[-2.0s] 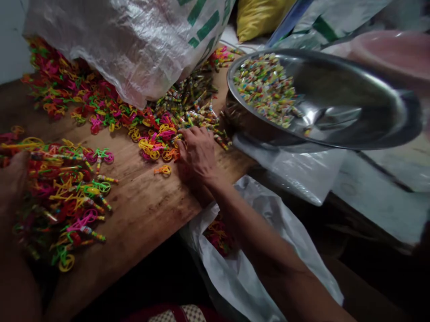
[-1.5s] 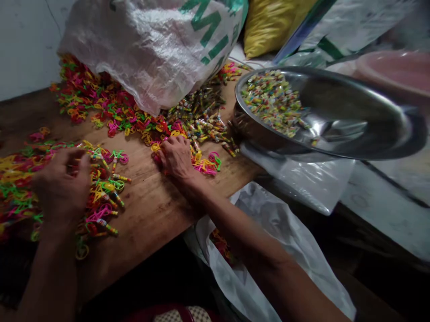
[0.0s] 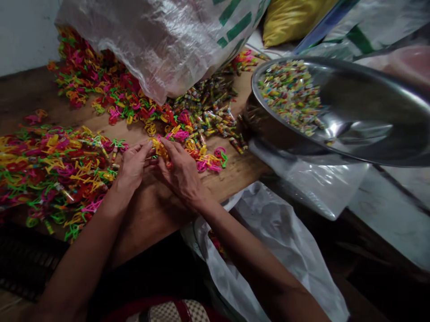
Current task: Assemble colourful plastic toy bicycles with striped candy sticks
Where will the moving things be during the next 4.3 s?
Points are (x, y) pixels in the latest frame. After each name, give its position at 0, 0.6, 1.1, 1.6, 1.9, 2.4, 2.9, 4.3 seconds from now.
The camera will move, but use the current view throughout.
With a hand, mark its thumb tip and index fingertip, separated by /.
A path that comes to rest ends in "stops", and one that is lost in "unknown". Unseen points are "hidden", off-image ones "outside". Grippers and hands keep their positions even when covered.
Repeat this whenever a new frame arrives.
orange toy bicycle with pink wheels: hidden hidden (171, 163) (173, 160) (162, 166) (167, 169) (169, 175) (173, 189)
striped candy stick: hidden hidden hidden hidden hidden hidden (174, 167) (178, 181)
left hand: (157, 142)/(156, 145) (152, 155)/(150, 153) (158, 163)/(155, 159) (167, 159)/(168, 158) (158, 158)/(161, 156) (162, 164)/(168, 161) (165, 169)/(170, 168) (177, 178)/(178, 178)
right hand: (161, 159)/(156, 139) (176, 149)/(173, 141) (173, 162)/(174, 152) (175, 163)/(174, 155) (190, 161)/(183, 154) (235, 143)/(234, 145) (176, 171)/(172, 167) (184, 184)/(178, 183)

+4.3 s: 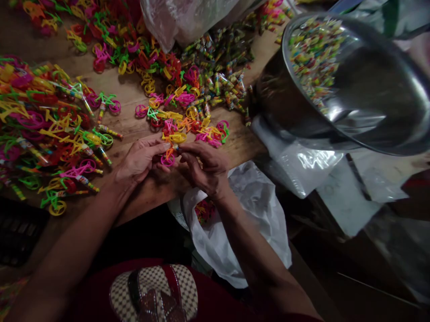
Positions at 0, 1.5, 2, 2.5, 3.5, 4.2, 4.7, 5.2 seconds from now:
yellow toy bicycle frame: hidden hidden hidden hidden (164, 138) (202, 153) (253, 176) hidden
striped candy stick: hidden hidden (215, 94) (188, 119) (180, 138) (226, 149) (284, 174) (265, 183)
right hand: (182, 153)/(175, 152) (207, 96)/(200, 95) (212, 93)/(211, 91) (192, 125)/(184, 114) (171, 141)/(169, 144) (205, 151)/(216, 164) (262, 176)/(260, 180) (254, 186)/(245, 184)

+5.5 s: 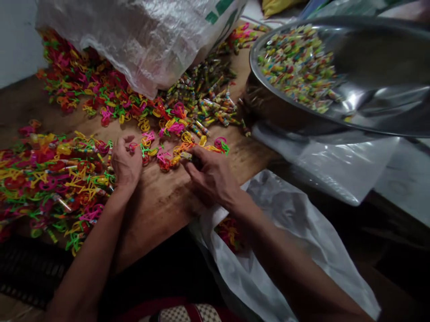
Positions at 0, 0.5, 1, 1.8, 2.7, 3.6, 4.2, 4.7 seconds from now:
striped candy stick: (186, 156) (169, 155) (173, 158) (169, 167) (172, 173) (182, 185) (174, 184) (134, 198)
green toy bicycle with yellow wheels: hidden hidden hidden (157, 175) (169, 183) (179, 193) (169, 190) (126, 210)
left hand: (138, 149)/(133, 139) (132, 162)/(135, 144) (163, 160)/(165, 149) (158, 165)/(156, 166) (169, 174)/(171, 175) (179, 188)/(182, 189) (125, 172)/(126, 165) (128, 160)/(125, 156)
right hand: (181, 164)/(182, 164) (169, 165)/(170, 156) (173, 166)/(174, 157) (173, 171)/(168, 167) (175, 176)/(171, 174) (189, 186)/(184, 190) (175, 185)/(170, 182) (150, 187)/(151, 193)

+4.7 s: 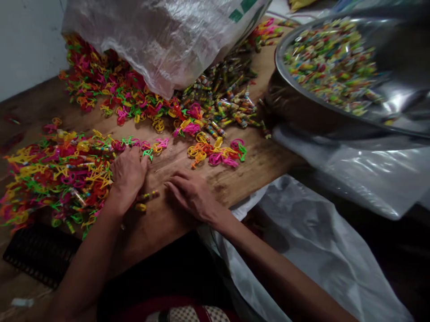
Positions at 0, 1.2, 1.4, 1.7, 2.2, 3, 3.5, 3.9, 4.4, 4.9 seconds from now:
green toy bicycle with red wheels: (147, 155) (146, 152) (148, 149) (157, 157) (158, 157) (173, 169) (167, 177) (169, 180) (170, 179) (174, 184)
pink and yellow toy bicycle: (160, 146) (156, 150) (160, 150) (171, 156) (186, 166) (188, 177) (188, 177) hidden hidden hidden
striped candy stick: hidden hidden (189, 139) (179, 148) (193, 153) (191, 147) (193, 162) (174, 173) (174, 174) (177, 177)
left hand: (144, 158)/(141, 154) (152, 153)/(145, 141) (155, 153)/(147, 143) (163, 160)/(161, 152) (162, 160)/(159, 153) (175, 157)/(180, 159) (164, 172)/(166, 171) (168, 174)/(170, 174) (170, 174)/(174, 171) (177, 177)/(179, 178)
right hand: (166, 185)/(167, 191) (231, 123)/(228, 121) (186, 144)/(192, 147) (175, 152)/(177, 158) (177, 156)/(196, 167) (173, 149)/(187, 161) (187, 163)/(183, 165) (178, 175)/(176, 173) (181, 180)/(172, 177) (185, 185)/(176, 183)

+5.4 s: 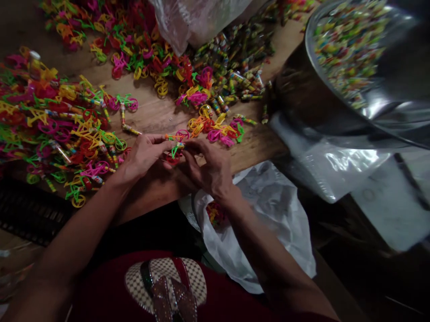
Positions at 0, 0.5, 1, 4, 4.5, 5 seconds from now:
left hand: (180, 145)/(180, 147) (184, 144)/(182, 147) (184, 150)/(178, 157) unknown
right hand: (182, 152)/(178, 147) (178, 149)/(175, 146) (180, 159)/(173, 156) (247, 167)/(244, 171) (218, 97)/(214, 99) unknown

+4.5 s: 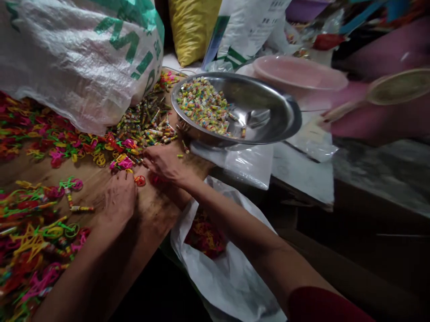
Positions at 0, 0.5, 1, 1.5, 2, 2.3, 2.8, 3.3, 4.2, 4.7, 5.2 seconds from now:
orange toy bicycle with yellow wheels: hidden (107, 196) (114, 209) (119, 213) (122, 214) (123, 214) (124, 217) (128, 215) hidden hidden hidden
left hand: (134, 185)/(133, 183) (101, 196)/(102, 190) (114, 202)/(116, 200) (117, 204)/(120, 203) (120, 203)/(126, 202) (122, 203)/(125, 203) (125, 203)/(124, 207) (129, 202)/(126, 207) unknown

